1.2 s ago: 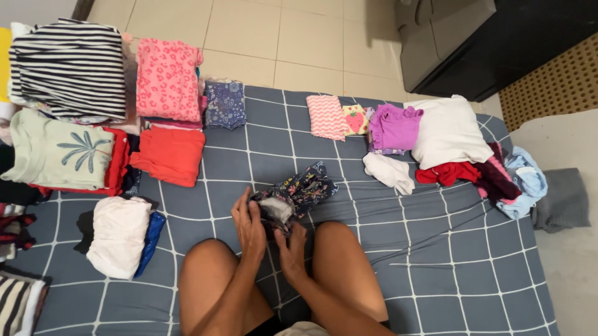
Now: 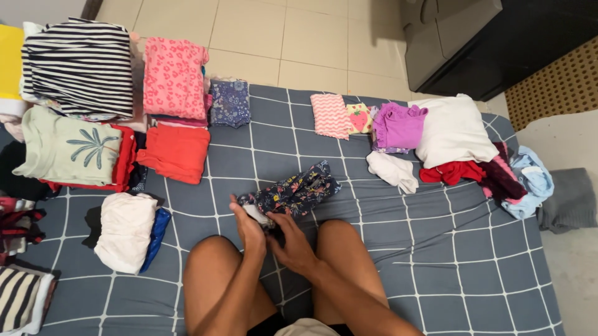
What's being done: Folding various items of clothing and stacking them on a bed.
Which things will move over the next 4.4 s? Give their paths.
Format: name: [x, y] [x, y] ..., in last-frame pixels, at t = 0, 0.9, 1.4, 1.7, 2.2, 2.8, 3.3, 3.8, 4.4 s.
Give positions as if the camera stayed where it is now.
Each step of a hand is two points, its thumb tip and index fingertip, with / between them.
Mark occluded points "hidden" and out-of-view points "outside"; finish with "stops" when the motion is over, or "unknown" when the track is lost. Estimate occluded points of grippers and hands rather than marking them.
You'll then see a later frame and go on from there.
navy floral garment: [290, 197] [300, 190] [321, 188] [323, 184] [299, 175] [275, 210] [280, 212] stops
left hand: [232, 204]/[234, 197] [251, 191]/[276, 193] [310, 191]/[313, 178] [323, 194]/[323, 171] [306, 191]/[297, 172] [258, 208]/[240, 193] [259, 201]/[254, 199] [276, 203]/[268, 188] [259, 207]/[262, 199]
right hand: [268, 242]/[271, 211] [277, 234]/[285, 194] [336, 199]/[328, 200] [343, 195]/[346, 193] [328, 176]/[318, 171] [290, 205]/[296, 201] [298, 196]/[298, 194] stops

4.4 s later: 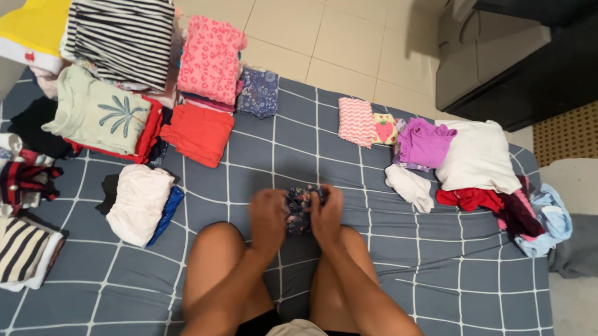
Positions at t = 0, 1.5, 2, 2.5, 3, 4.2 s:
navy floral garment: [299, 209] [270, 211] [271, 213] [284, 212] [278, 212] [248, 201]
left hand: [278, 199]/[281, 192] [265, 209]/[253, 206] [263, 204]/[259, 203] [264, 189]/[253, 188] [264, 191]/[256, 184] [250, 202]/[247, 197]
right hand: [312, 194]/[317, 190] [277, 189]/[274, 172] [281, 209]/[282, 207] [308, 205]/[309, 208] [296, 201]/[303, 195] [290, 202]/[278, 197]

